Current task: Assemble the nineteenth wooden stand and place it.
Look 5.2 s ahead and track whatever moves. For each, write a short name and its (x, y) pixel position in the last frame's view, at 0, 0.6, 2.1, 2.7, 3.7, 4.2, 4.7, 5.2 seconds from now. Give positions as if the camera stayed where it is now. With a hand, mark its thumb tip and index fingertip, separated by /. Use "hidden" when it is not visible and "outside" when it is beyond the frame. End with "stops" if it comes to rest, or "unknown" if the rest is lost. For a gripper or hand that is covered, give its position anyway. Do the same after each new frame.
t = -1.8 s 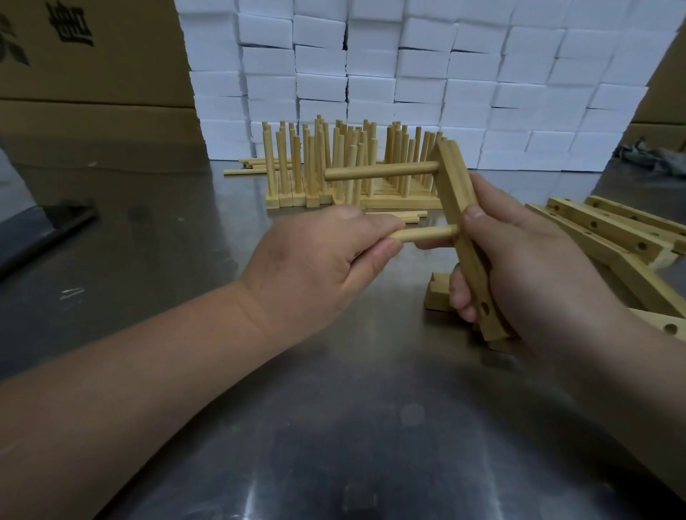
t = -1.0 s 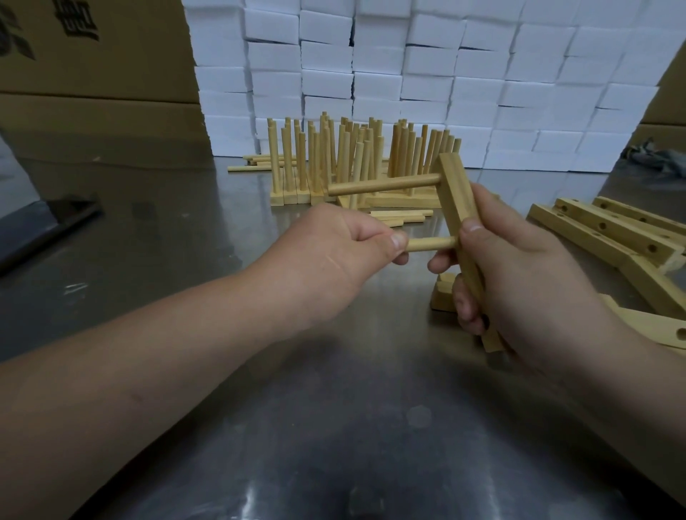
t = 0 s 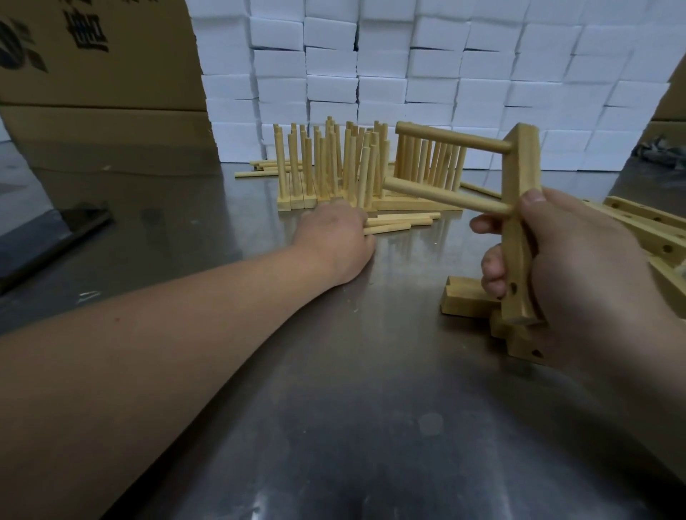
wooden base bar with holes: (520, 223) (532, 219) (511, 227) (529, 218) (467, 223) (262, 168) (260, 218) (264, 212)
round wooden dowel: (446, 196) (458, 193) (435, 210) (455, 189) (415, 177) (223, 129) (260, 183) (257, 179)
round wooden dowel: (384, 228) (407, 224) (454, 298) (460, 273) (401, 262) (228, 183) (254, 197) (251, 189)
left hand: (374, 226)/(365, 225) (382, 224)/(390, 235) (476, 297)/(490, 272) (432, 217)/(445, 190) (476, 296)/(467, 302) (276, 210)/(264, 233) (261, 231)/(246, 255) (265, 225)/(256, 238)
right hand: (520, 188)/(482, 202) (528, 185)/(511, 184) (513, 191)/(475, 212) (537, 186)/(503, 186) (487, 209)/(455, 199) (484, 207)/(456, 214) (470, 213)/(443, 221) (454, 220)/(425, 223)

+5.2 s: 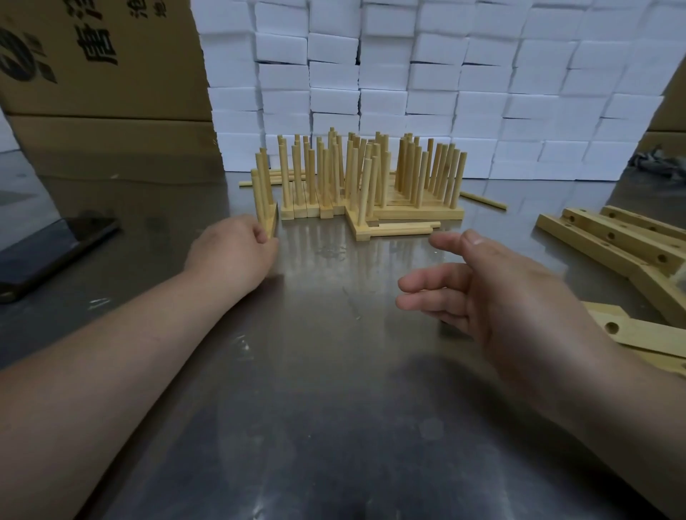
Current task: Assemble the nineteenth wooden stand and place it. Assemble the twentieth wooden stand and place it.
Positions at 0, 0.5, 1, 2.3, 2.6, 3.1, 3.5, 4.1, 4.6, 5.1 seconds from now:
wooden base bar with holes: (627, 328) (627, 328) (489, 302) (527, 180) (524, 189) (500, 236) (491, 272) (478, 300) (479, 298) (484, 302)
round wooden dowel: hidden hidden hidden (420, 231) (422, 236) (413, 228) (391, 226) (379, 237) (378, 245) (388, 249)
left hand: (270, 233)/(261, 246) (342, 270)/(339, 248) (361, 290)/(360, 276) (397, 230)/(396, 227) (398, 230)/(393, 230) (402, 234)/(402, 246) (379, 232)/(394, 213) (374, 238)/(387, 221) (385, 244)/(392, 240) (390, 247)/(401, 258)
right hand: (453, 231)/(425, 234) (428, 263)/(396, 256) (453, 321)/(459, 287) (515, 185)/(511, 130) (527, 187)/(505, 137) (505, 193)/(469, 190) (438, 260)/(432, 255) (443, 256)/(422, 237) (440, 247)/(420, 216) (439, 251)/(416, 217)

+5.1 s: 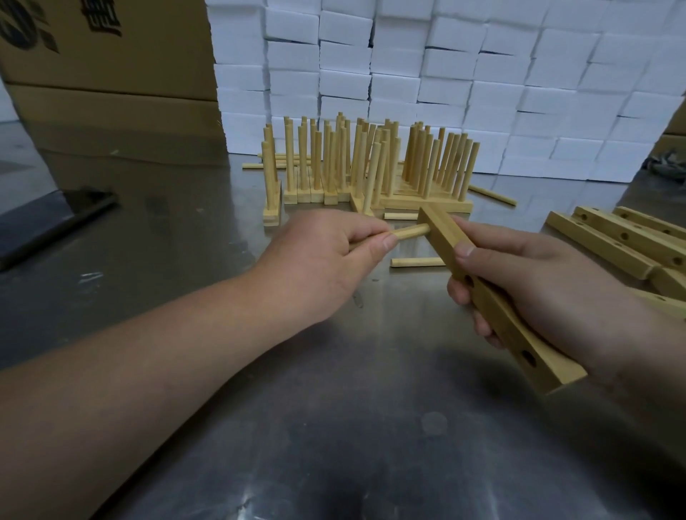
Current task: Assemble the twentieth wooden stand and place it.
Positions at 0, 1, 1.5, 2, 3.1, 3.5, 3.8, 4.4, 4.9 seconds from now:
wooden base bar with holes: (493, 295) (473, 299) (512, 252) (524, 245) (485, 258) (482, 263) (480, 263) (476, 270) (464, 273)
round wooden dowel: (397, 234) (389, 237) (465, 145) (470, 152) (400, 187) (395, 188) (393, 189) (393, 197) (384, 208)
round wooden dowel: (420, 262) (420, 262) (420, 262) (444, 264) (426, 243) (429, 248) (423, 249) (434, 254) (427, 263)
left hand: (398, 232)/(409, 244) (381, 222)/(394, 258) (369, 250)/(386, 266) (432, 257)/(418, 259) (411, 244)/(427, 235) (416, 247)/(432, 238) (425, 253)/(433, 236) (425, 248)/(413, 275) (418, 250)/(411, 288)
right hand: (450, 238)/(428, 201) (440, 238)/(430, 200) (514, 204)/(484, 212) (518, 218)/(490, 226) (473, 233)/(448, 213) (467, 238)/(442, 228) (464, 227)/(440, 212) (460, 233)/(445, 215) (453, 238)/(438, 218)

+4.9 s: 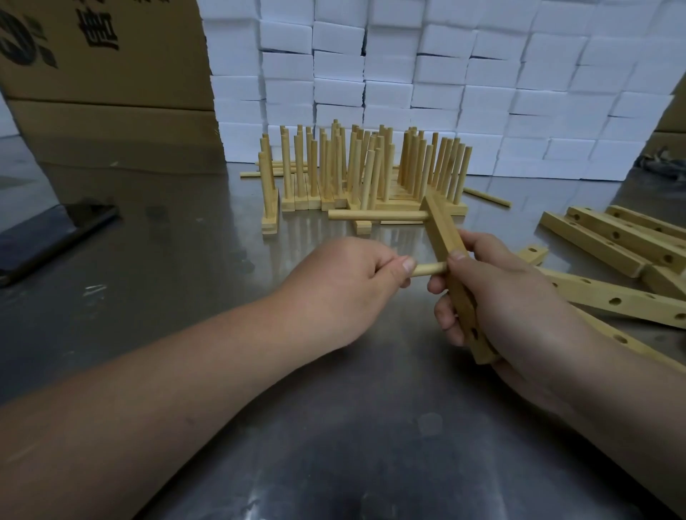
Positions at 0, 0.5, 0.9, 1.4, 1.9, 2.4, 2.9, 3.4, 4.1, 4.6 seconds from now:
wooden base bar with holes: (458, 277) (478, 260) (470, 264) (468, 267) (470, 265) (461, 260) (489, 255) (495, 252) (498, 251) (504, 249)
round wooden dowel: (378, 215) (411, 184) (397, 178) (384, 207) (386, 196) (381, 190) (447, 160) (452, 155) (451, 152) (453, 158)
round wooden dowel: (418, 270) (384, 219) (401, 239) (410, 263) (409, 255) (411, 257) (451, 205) (455, 201) (453, 199) (455, 207)
round wooden dowel: (405, 222) (405, 222) (405, 222) (405, 222) (405, 222) (405, 222) (405, 222) (405, 222) (434, 216) (437, 249)
left hand: (412, 255)/(407, 292) (403, 230)/(406, 252) (411, 241)/(413, 233) (420, 264)/(423, 262) (415, 255)/(422, 249) (407, 223)/(389, 282) (377, 217)/(381, 247) (425, 257)/(417, 257) (441, 231)/(424, 223) (417, 251)/(414, 255)
right hand: (446, 243)/(431, 223) (473, 230)/(459, 216) (460, 231)/(432, 228) (456, 235)/(436, 213) (455, 235)/(431, 225) (445, 233)/(428, 213) (491, 226)/(467, 219) (499, 218)/(477, 210) (500, 217)/(477, 210) (503, 225)/(491, 207)

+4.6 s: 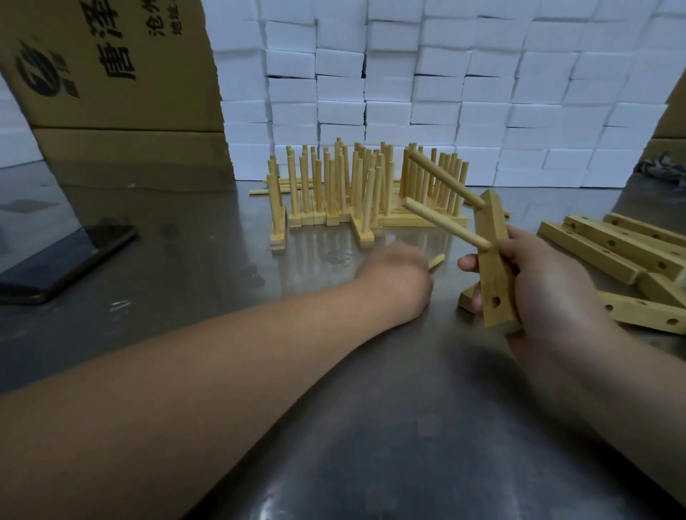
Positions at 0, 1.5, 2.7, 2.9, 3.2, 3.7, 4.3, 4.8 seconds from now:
wooden base bar with holes: (496, 261) (460, 265) (454, 249) (478, 252) (430, 291) (406, 310) (374, 278) (333, 259)
round wooden dowel: (446, 178) (397, 208) (387, 196) (426, 179) (370, 224) (374, 233) (353, 222) (327, 212)
round wooden dowel: (447, 224) (405, 240) (397, 243) (434, 211) (404, 230) (394, 246) (362, 234) (330, 221)
round wooden dowel: (433, 263) (420, 297) (425, 297) (453, 249) (460, 232) (425, 266) (371, 247) (333, 230)
left hand: (418, 263)/(416, 267) (422, 297)/(448, 298) (432, 260)/(434, 307) (346, 241)/(381, 271) (391, 277)/(382, 258) (385, 288)/(381, 293) (412, 300)/(388, 282) (355, 272)/(337, 268)
right hand: (496, 238)/(482, 222) (448, 266)/(435, 262) (451, 249)/(427, 246) (479, 245)/(454, 240) (444, 274)/(418, 290) (419, 306)/(377, 319) (414, 292)/(371, 299) (419, 290)/(402, 283)

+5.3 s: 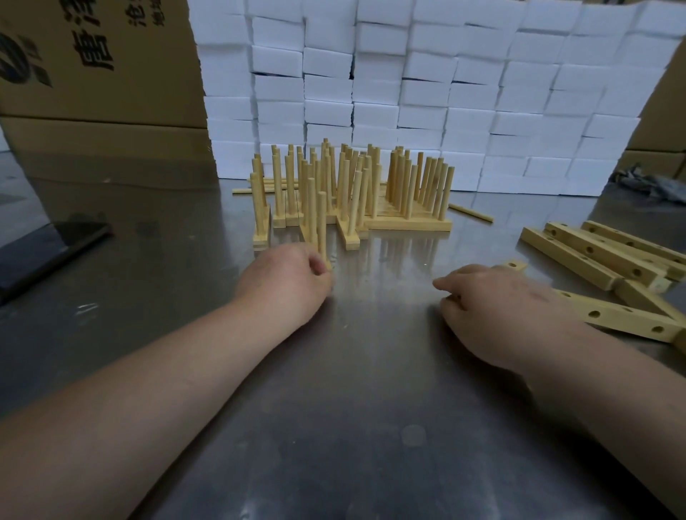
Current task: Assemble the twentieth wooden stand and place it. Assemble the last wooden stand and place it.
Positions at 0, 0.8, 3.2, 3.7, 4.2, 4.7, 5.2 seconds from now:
wooden base bar with holes: (508, 269) (398, 292) hidden (373, 251) (394, 264) (441, 235) (422, 276)
round wooden dowels: (242, 191) (242, 191) hidden hidden (237, 225) (272, 241) (381, 306)
left hand: (330, 267)/(326, 277) (396, 316)/(405, 285) unknown
right hand: (439, 287)/(422, 276) (404, 309)/(389, 269) unknown

